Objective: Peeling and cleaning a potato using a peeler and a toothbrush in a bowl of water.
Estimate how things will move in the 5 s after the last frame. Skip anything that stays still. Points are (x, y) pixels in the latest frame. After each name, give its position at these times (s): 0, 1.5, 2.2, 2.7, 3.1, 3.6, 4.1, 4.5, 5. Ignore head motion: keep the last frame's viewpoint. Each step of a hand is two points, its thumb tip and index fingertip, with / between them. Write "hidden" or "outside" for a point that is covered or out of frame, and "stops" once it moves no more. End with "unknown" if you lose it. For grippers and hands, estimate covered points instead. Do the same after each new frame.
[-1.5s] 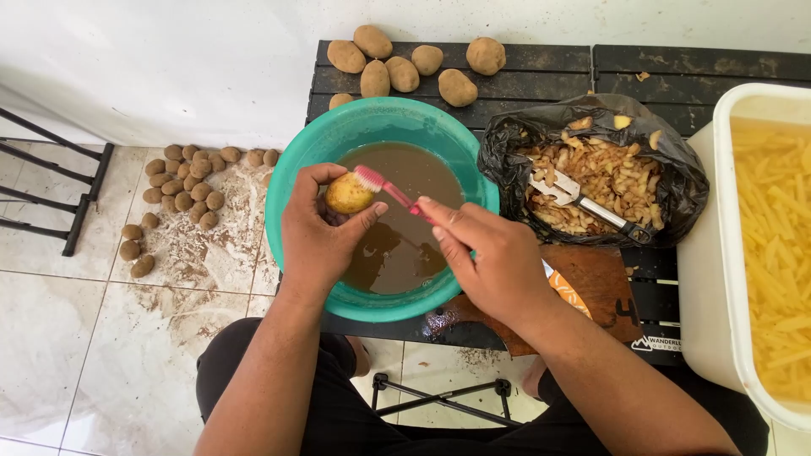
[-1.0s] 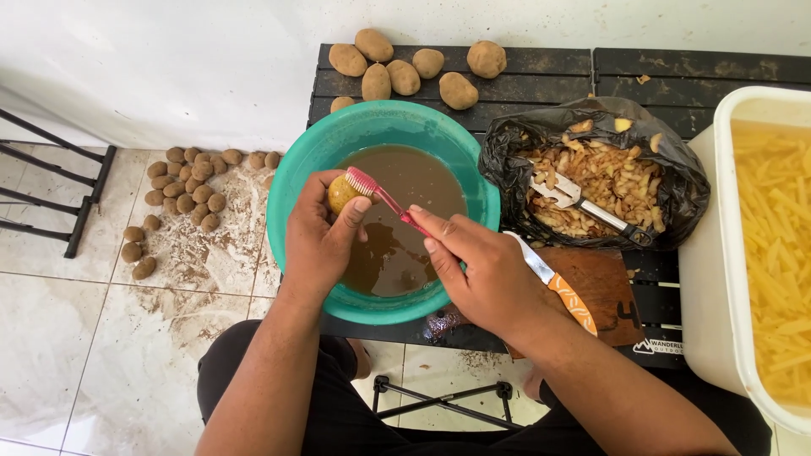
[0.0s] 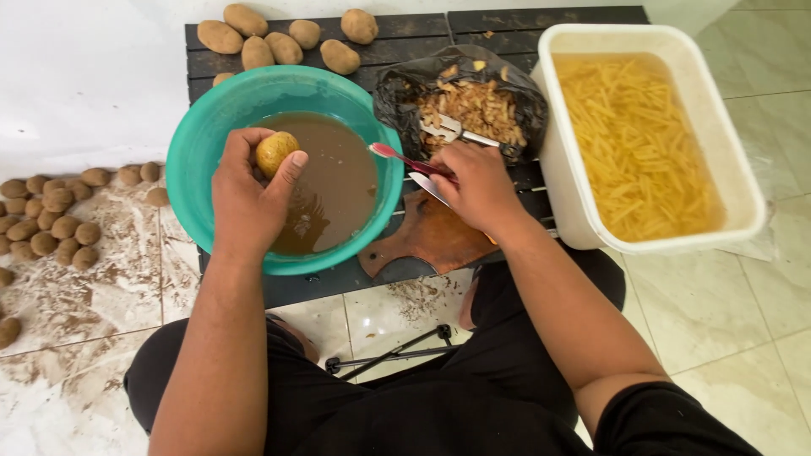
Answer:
yellow potato: (276, 153) (282, 161) (432, 121) (420, 98) (448, 69) (446, 72) (441, 68) (433, 78) (432, 101)
metal peeler: (466, 134) (486, 114) (496, 112) (525, 104) (540, 101) (561, 96) (536, 96) (529, 100) (527, 93)
left hand: (303, 152)/(272, 135) (311, 166)/(280, 138) (442, 143)/(453, 79) (428, 118)/(435, 55) (476, 55)/(452, 80) (454, 45)/(452, 74) (433, 53)/(434, 77) (418, 73)/(419, 85) (422, 84)/(440, 105)
right hand: (435, 183)/(436, 169) (495, 124)/(503, 117) (482, 139)/(488, 124) (498, 136)/(502, 121) (506, 131)/(497, 111) (515, 125)/(506, 89) (491, 134)/(480, 99) (485, 134)/(475, 103) (485, 128)/(470, 99)

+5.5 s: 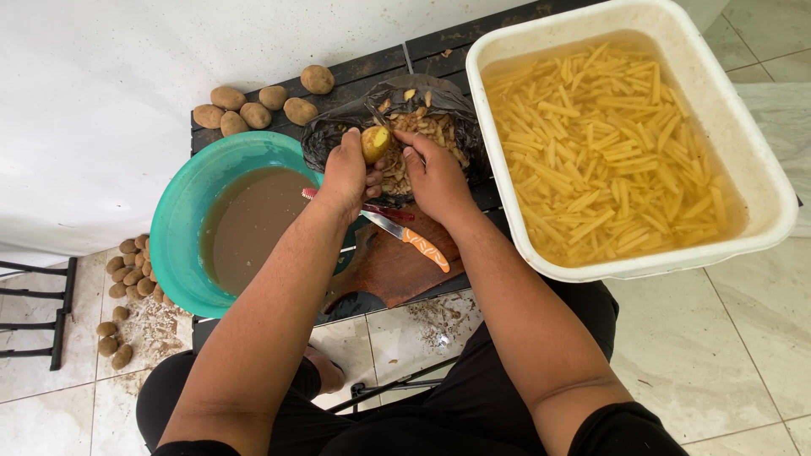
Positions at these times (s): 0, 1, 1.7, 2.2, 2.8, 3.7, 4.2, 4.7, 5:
yellow potato: (375, 143) (364, 129) (350, 125) (366, 134) (353, 127) (370, 139) (342, 128) (363, 140) (351, 131)
metal peeler: (394, 137) (384, 124) (383, 137) (386, 126) (375, 145) (393, 144) (378, 136) (389, 130) (396, 125)
left hand: (353, 132)/(381, 147) (355, 107)/(360, 128) (332, 112)/(362, 122) (350, 117)/(358, 132) (331, 113)/(360, 131) (348, 122)/(342, 116) (325, 113)/(356, 131) (338, 114)/(358, 130) (329, 113)/(369, 132)
right hand: (412, 145)/(396, 127) (404, 152)/(386, 129) (406, 157)/(387, 132) (408, 151)/(388, 129) (400, 167)/(384, 139) (404, 151)/(391, 137) (404, 156)/(387, 128) (413, 143)/(396, 121) (414, 147)/(399, 121)

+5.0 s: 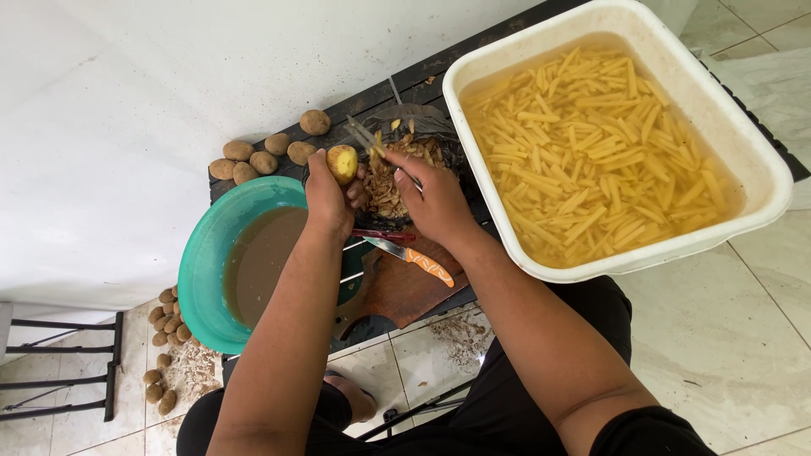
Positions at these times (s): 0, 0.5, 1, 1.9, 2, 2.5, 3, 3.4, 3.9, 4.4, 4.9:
yellow potato: (342, 163) (346, 164) (343, 155) (355, 169) (361, 170) (344, 159) (340, 147) (346, 153) (360, 164) (367, 176) (346, 163)
metal peeler: (381, 152) (367, 154) (362, 168) (370, 164) (381, 163) (378, 150) (372, 158) (373, 156) (385, 152) (388, 151) (381, 149)
left hand: (320, 150)/(359, 162) (325, 152)/(358, 165) (324, 150)/(348, 155) (333, 157)/(367, 173) (337, 160)/(370, 177) (325, 153)/(356, 153) (323, 133)/(360, 135) (332, 140)/(358, 153) (340, 149)/(375, 172) (351, 156)/(378, 157) (330, 150)/(364, 155)
right hand: (401, 170)/(384, 148) (392, 175)/(372, 153) (385, 186)/(367, 163) (387, 172)/(374, 156) (392, 169)/(378, 154) (395, 164)/(384, 142) (390, 172)/(375, 151) (392, 169)/(375, 150) (402, 160)/(389, 147) (396, 170)/(393, 135) (395, 168)/(381, 140)

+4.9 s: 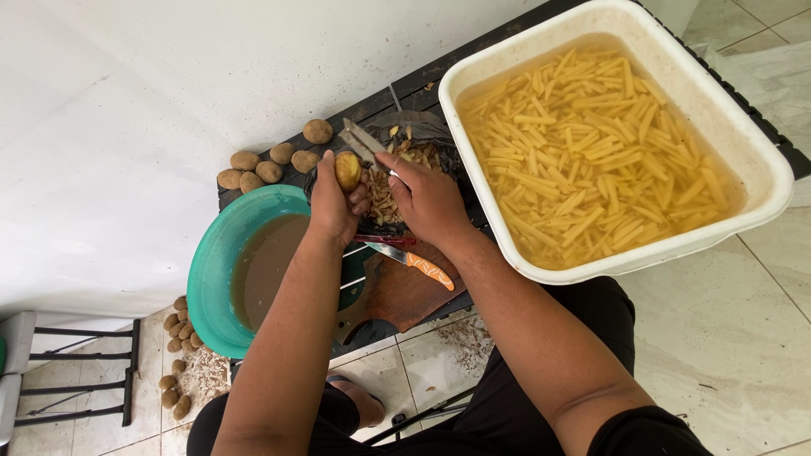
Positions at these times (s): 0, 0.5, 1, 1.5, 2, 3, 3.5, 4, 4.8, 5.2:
yellow potato: (347, 170) (340, 159) (359, 174) (342, 160) (363, 173) (350, 170) (359, 180) (375, 189) (335, 167) (351, 177)
metal peeler: (379, 155) (357, 176) (385, 158) (361, 177) (382, 167) (372, 164) (389, 161) (386, 155) (358, 169) (368, 161)
left hand: (330, 157)/(365, 161) (322, 153)/(360, 153) (343, 162)/(374, 175) (322, 153)/(345, 162) (343, 162)/(366, 177) (342, 150)/(340, 166) (347, 160)/(352, 148) (381, 181)/(369, 152) (316, 153)/(348, 158) (331, 156)/(358, 178)
right hand: (393, 173)/(379, 146) (382, 188)/(362, 166) (405, 167)/(390, 152) (384, 188)/(366, 168) (395, 174)/(384, 161) (389, 181)/(373, 164) (395, 173)/(394, 141) (402, 173)/(392, 144) (381, 186)/(365, 161) (387, 178)/(372, 158)

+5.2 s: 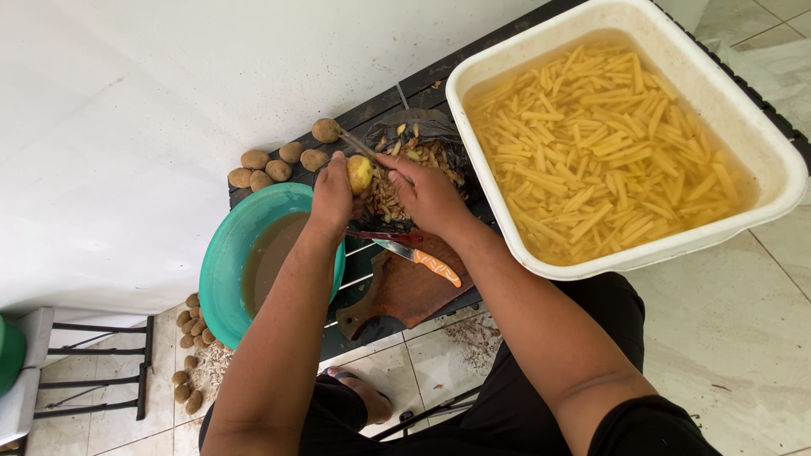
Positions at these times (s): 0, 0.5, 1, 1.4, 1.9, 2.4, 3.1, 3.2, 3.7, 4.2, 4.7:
yellow potato: (359, 174) (338, 166) (354, 170) (340, 161) (340, 161) (340, 154) (364, 168) (364, 169) (344, 157) (343, 160) (352, 165)
metal peeler: (375, 157) (368, 168) (386, 154) (371, 157) (366, 162) (374, 155) (382, 156) (385, 157) (362, 173) (377, 156) (387, 150)
left hand: (339, 152)/(365, 174) (324, 148)/(353, 157) (341, 157)/(369, 170) (328, 149)/(354, 151) (327, 151)/(358, 162) (326, 140)/(353, 150) (348, 151)/(378, 180) (346, 158)/(376, 174) (327, 153)/(350, 159) (325, 151)/(354, 156) (334, 151)/(362, 151)
right hand: (394, 173)/(379, 154) (386, 183)/(373, 155) (400, 168)/(388, 147) (391, 174)/(378, 148) (387, 179)/(369, 157) (397, 177)/(383, 154) (403, 167)/(388, 152) (407, 167)/(394, 155) (386, 188)/(369, 164) (396, 172)/(381, 151) (405, 164)/(392, 144)

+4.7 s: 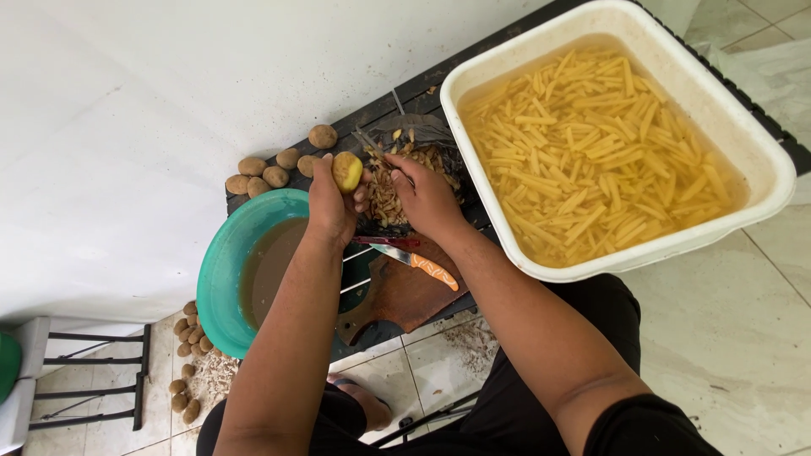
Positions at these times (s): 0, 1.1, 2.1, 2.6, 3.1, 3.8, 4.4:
yellow potato: (347, 171) (354, 175) (334, 176) (345, 168) (348, 163) (369, 167) (353, 165)
metal peeler: (381, 156) (383, 163) (363, 184) (367, 164) (348, 182) (387, 165) (355, 175)
left hand: (329, 158)/(357, 157) (336, 164)/(362, 168) (320, 158)/(347, 167) (316, 161)/(359, 166) (314, 163)/(336, 163) (341, 157)/(371, 178) (332, 159)/(358, 163)
right hand: (400, 169)/(387, 150) (399, 173)/(389, 158) (380, 196)/(364, 175) (393, 179)/(377, 156) (376, 198)/(356, 180) (402, 171)/(392, 157) (377, 189)/(357, 173)

